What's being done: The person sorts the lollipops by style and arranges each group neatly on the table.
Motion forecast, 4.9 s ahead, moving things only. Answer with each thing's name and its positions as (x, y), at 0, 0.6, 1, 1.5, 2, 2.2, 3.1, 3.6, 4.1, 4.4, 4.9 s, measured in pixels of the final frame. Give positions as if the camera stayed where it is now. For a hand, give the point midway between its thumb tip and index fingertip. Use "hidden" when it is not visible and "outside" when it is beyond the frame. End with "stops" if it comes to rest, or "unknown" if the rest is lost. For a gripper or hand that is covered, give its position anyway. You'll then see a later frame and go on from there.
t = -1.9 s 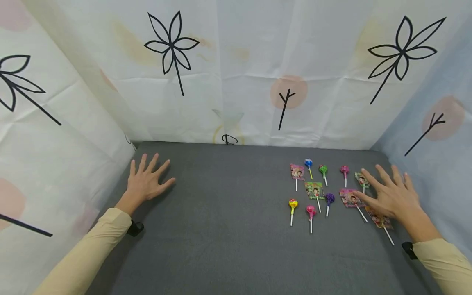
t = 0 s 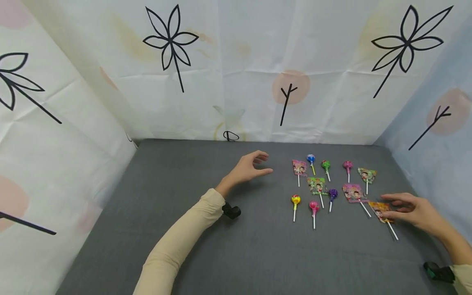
flat lollipop in pink wrapper: (299, 169) (299, 169) (299, 169) (299, 169) (300, 168) (300, 169) (299, 168) (297, 166) (294, 162) (295, 162) (283, 162)
left hand: (268, 165) (285, 164) (294, 162) (299, 162) (300, 164) (301, 165) (301, 165) (299, 163) (297, 159) (296, 157) (283, 158)

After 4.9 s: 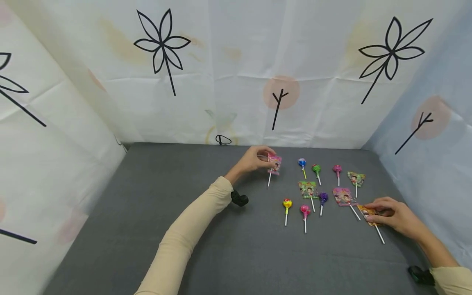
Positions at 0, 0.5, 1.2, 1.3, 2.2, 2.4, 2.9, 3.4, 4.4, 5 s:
flat lollipop in pink wrapper: (274, 166) (255, 163) (220, 162) (215, 163) (196, 171) stops
left hand: (274, 161) (254, 160) (220, 161) (214, 161) (194, 169) (192, 170) stops

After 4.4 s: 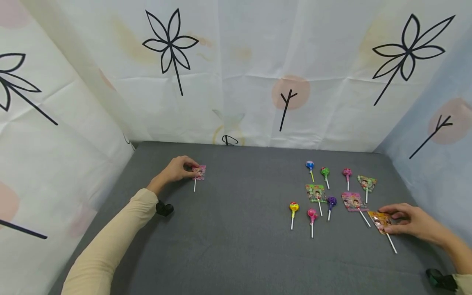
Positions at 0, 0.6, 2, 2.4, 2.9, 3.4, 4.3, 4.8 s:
flat lollipop in orange wrapper: (381, 223) (382, 223) (361, 195) (318, 188) (284, 186) (256, 184) (228, 176) (217, 175)
right hand: (384, 221) (385, 224) (364, 193) (322, 184) (286, 184) (257, 181) (228, 172) (215, 170)

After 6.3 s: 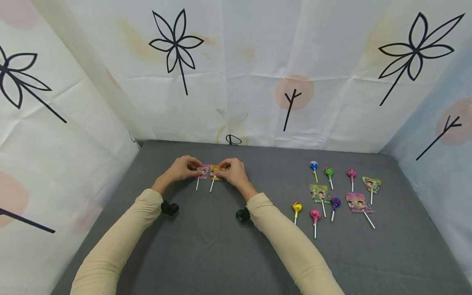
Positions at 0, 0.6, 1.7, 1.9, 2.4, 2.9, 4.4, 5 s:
right hand: (215, 169) (215, 168) (258, 160) (275, 162) (306, 173) (319, 185) (318, 191) (318, 192)

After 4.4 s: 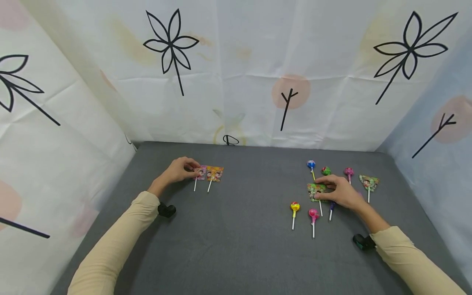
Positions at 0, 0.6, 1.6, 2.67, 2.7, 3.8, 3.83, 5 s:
flat lollipop in green wrapper: (317, 193) (318, 193) (321, 190) (301, 172) (299, 172) (248, 175) (247, 175) (233, 177)
right hand: (315, 190) (315, 191) (319, 186) (301, 168) (300, 168) (247, 169) (245, 170) (231, 171)

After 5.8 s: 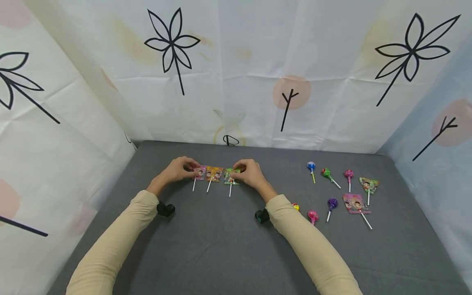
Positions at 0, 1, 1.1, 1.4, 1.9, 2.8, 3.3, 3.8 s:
right hand: (230, 172) (230, 171) (230, 172) (230, 172) (230, 172) (237, 166) (261, 162) (297, 170)

